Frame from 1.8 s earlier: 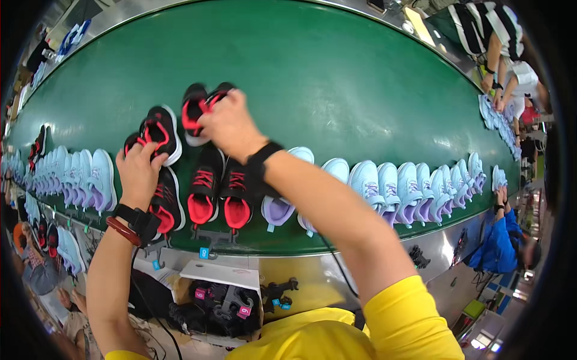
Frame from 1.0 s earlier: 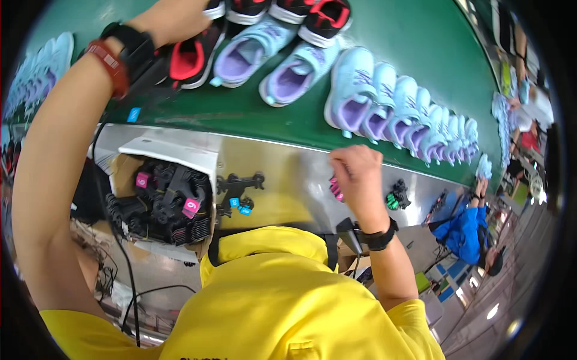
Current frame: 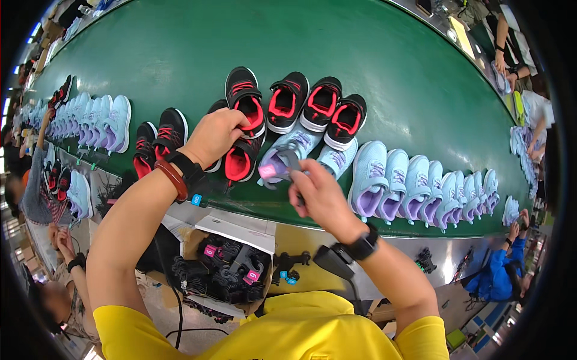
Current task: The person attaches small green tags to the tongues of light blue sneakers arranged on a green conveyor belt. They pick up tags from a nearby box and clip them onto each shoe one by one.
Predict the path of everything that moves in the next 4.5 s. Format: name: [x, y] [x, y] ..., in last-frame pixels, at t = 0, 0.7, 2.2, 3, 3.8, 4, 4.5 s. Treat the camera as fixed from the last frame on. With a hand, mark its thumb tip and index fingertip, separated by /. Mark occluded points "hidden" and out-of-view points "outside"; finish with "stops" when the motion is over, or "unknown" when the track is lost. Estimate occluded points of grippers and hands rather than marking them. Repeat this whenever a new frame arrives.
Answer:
black and red sneaker: [244, 97] [234, 92] [210, 98] [189, 77] stops
black and red sneaker: [321, 103] [321, 103] [321, 103] [258, 81] [251, 82] stops
black and red sneaker: [345, 120] [345, 120] [345, 120] [345, 120] [345, 120] [345, 120] [312, 88]
black hanger with pink tag: [283, 166] [249, 152] [186, 152] [172, 123] stops
black hanger with pink tag: hidden hidden hidden [378, 239] [248, 151] [250, 134] [260, 128]
left hand: [239, 131]/[244, 124] [234, 137]/[255, 120] [167, 134]/[195, 121] [256, 115]/[263, 103] [246, 123]/[258, 113] [239, 130]/[255, 117] [233, 128]/[249, 120]
right hand: [296, 176]/[291, 177] [259, 149]/[252, 155] [307, 162]/[313, 154] [382, 243]/[385, 239] [261, 146]/[257, 154] [282, 124]/[284, 109] [294, 132]/[300, 120]

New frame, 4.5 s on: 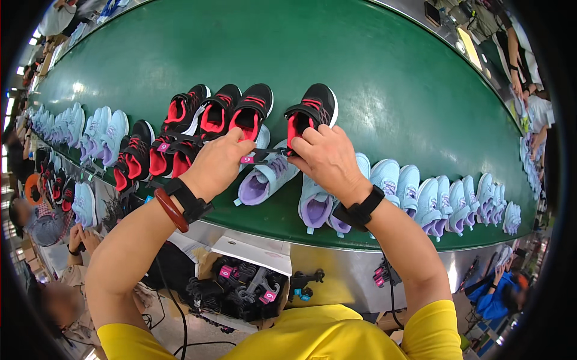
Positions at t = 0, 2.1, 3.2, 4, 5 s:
black and red sneaker: [252, 111] [233, 101] stops
black and red sneaker: [312, 112] [274, 101] stops
black hanger with pink tag: [261, 155] hidden [216, 143] stops
black hanger with green tag: hidden [439, 278] [217, 224] [218, 232] [228, 218]
light blue sneaker: [257, 139] [257, 139] [214, 165] [215, 177] [205, 182]
light blue sneaker: [268, 176] [268, 176] [268, 176] [268, 176] [254, 161]
left hand: [236, 155]/[251, 147] [225, 199]/[217, 180] [202, 195]/[214, 182] [212, 203]/[237, 188] [198, 216]/[209, 211]
right hand: [294, 160]/[299, 149] [438, 284]/[441, 272] [233, 222]/[236, 200] [231, 238]/[225, 221] [252, 208]/[256, 198]

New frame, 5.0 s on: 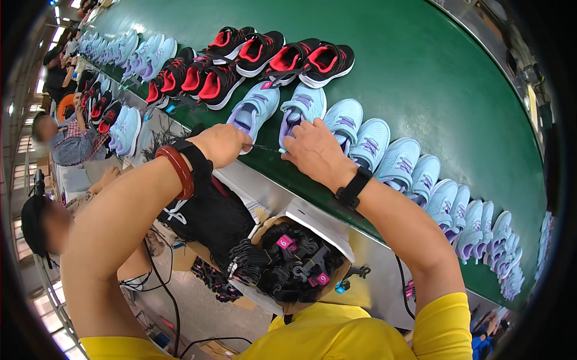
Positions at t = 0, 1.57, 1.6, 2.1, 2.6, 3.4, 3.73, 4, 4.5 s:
black hanger with green tag: [264, 148] hidden hidden hidden hidden [241, 175] stops
black hanger with green tag: hidden hidden hidden hidden hidden [432, 273] [362, 216] [360, 215] [344, 221]
light blue sneaker: [253, 112] [272, 121] stops
light blue sneaker: [343, 123] [343, 123] [343, 123] [343, 123] [343, 123] [366, 154] [374, 157] stops
left hand: [233, 148]/[245, 148] [293, 165]/[307, 156] [304, 172]/[316, 162] [347, 201]/[347, 188] [383, 202]/[387, 187] [372, 204]/[375, 197] [379, 206]/[379, 198] [374, 206]/[377, 196] [378, 207]/[384, 198]
right hand: [286, 156]/[292, 149] [375, 221]/[383, 204] [373, 223]/[382, 203] [387, 212]/[391, 206] [454, 269]/[462, 264] [448, 286]/[452, 270] [399, 238]/[396, 222] [395, 237]/[394, 219] [388, 240]/[382, 223]

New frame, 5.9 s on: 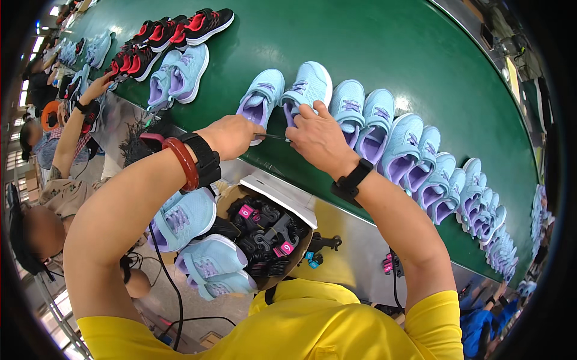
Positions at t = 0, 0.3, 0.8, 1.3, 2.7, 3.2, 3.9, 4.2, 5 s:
black hanger with green tag: [273, 137] [270, 137] [223, 115] stops
black hanger with green tag: hidden hidden hidden [442, 278] [323, 154] [322, 158] [299, 156] hidden hidden
light blue sneaker: [260, 103] [275, 72] [235, 63] stops
light blue sneaker: [307, 94] [309, 89] [263, 69] stops
light blue sneaker: [347, 110] [347, 110] [347, 110] [342, 115] [325, 109] [312, 115] [309, 97] [285, 84] [285, 84]
light blue sneaker: [375, 124] [375, 124] [375, 124] [375, 124] [362, 115] [353, 112] [343, 107] [319, 92] [319, 92]
light blue sneaker: [401, 147] [401, 147] [401, 147] [401, 147] [401, 147] [401, 147] [401, 147] [401, 147] [372, 124]
left hand: [248, 138]/[260, 136] [233, 131]/[265, 124] [241, 110]/[255, 108] [307, 147]/[323, 141] [293, 153]/[317, 148] [290, 158]/[304, 155] [265, 149]/[305, 142] [309, 145]/[329, 138] [332, 150]/[342, 149]
right hand: [296, 140]/[298, 136] [302, 131]/[301, 123] [435, 286]/[444, 277] [439, 284]/[441, 284] [358, 162]/[357, 157] [345, 161]/[346, 157] [361, 164]/[359, 156] [466, 256]/[468, 255] [442, 286]/[445, 285]

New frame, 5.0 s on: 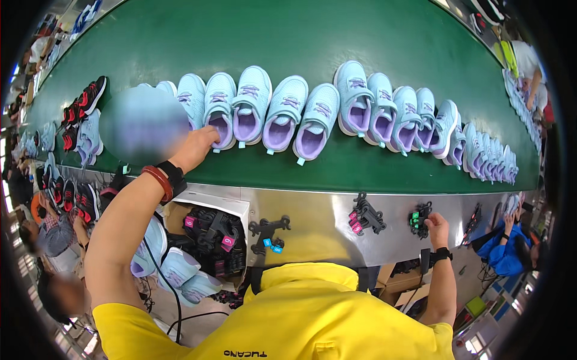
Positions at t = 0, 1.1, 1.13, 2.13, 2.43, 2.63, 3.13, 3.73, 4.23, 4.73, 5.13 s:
black hanger with green tag: [421, 219] [217, 162] [216, 162] [206, 169] [211, 165] [212, 151] [227, 150] [225, 152] [215, 160] stops
black hanger with green tag: hidden hidden hidden hidden hidden hidden hidden hidden hidden [439, 219] [451, 221]
light blue sneaker: [219, 110] [216, 108] [216, 108] [216, 109] [217, 105] [213, 110] [213, 116] [211, 120] [210, 110] [203, 113] [198, 115]
light blue sneaker: [251, 103] [251, 103] [251, 103] [251, 103] [251, 103] [250, 102] [249, 100] [248, 99] [232, 104] stops
light blue sneaker: [285, 112] [285, 112] [285, 112] [285, 112] [285, 112] [285, 112] [285, 112] [285, 112] [285, 112] [269, 99] [285, 108]
left hand: [209, 144]/[217, 140] [213, 147]/[217, 142] [213, 148]/[217, 142] [211, 149]/[216, 144] [207, 159]/[219, 148] [202, 158]/[216, 149] [206, 160]/[219, 153] [205, 164]/[219, 154] [183, 165]/[212, 146] [235, 149]/[243, 137] [267, 156]/[276, 143]
right hand: [426, 224]/[429, 221] [229, 174]/[231, 164] [227, 174]/[229, 164] [218, 178]/[216, 168] [228, 156]/[219, 156] [254, 144]/[252, 141] [252, 146]/[253, 142] [249, 145]/[253, 146] [386, 129]/[386, 120] [439, 228]/[448, 212] [454, 229]/[458, 228]

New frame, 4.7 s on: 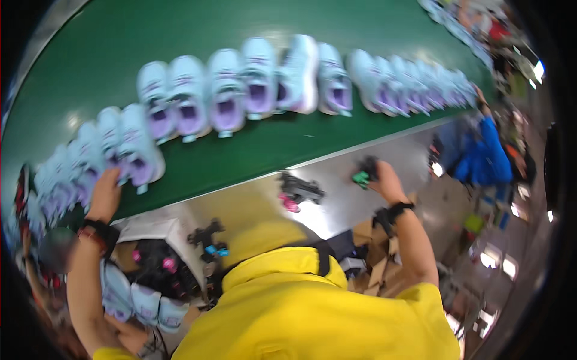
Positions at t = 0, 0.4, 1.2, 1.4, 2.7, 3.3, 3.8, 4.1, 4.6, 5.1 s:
black hanger with green tag: [366, 173] [384, 171] [146, 193] [145, 189] [150, 188] [144, 189] [126, 215] hidden hidden hidden
black hanger with green tag: hidden hidden hidden hidden hidden hidden hidden hidden [405, 167] [168, 161]
light blue sneaker: [112, 137] [110, 147] [107, 150] [107, 150] [114, 161] [113, 165] [92, 154] [93, 152] stops
light blue sneaker: [141, 144] [141, 144] [141, 144] [141, 144] [141, 137] [138, 135] [121, 138] stops
light blue sneaker: [157, 99] [157, 99] [157, 99] [157, 99] [157, 99] [157, 99] [157, 99] [151, 88] [142, 101] [132, 106]
left hand: [115, 185]/[118, 172] [131, 185]/[131, 172] [128, 182]/[125, 173] [127, 183]/[124, 174] [128, 202]/[134, 193] [124, 207]/[130, 195] [99, 197]/[109, 178] [141, 147]/[144, 127] [140, 147]/[146, 132] [147, 145]/[150, 137]
right hand: [370, 183]/[375, 162] [391, 179]/[396, 176] [151, 204]/[151, 183] [151, 201]/[152, 178] [164, 181]/[163, 171] [157, 175]/[161, 174] [281, 144]/[283, 134] [403, 173]/[409, 162] [410, 176]/[410, 170] [176, 163]/[176, 162]

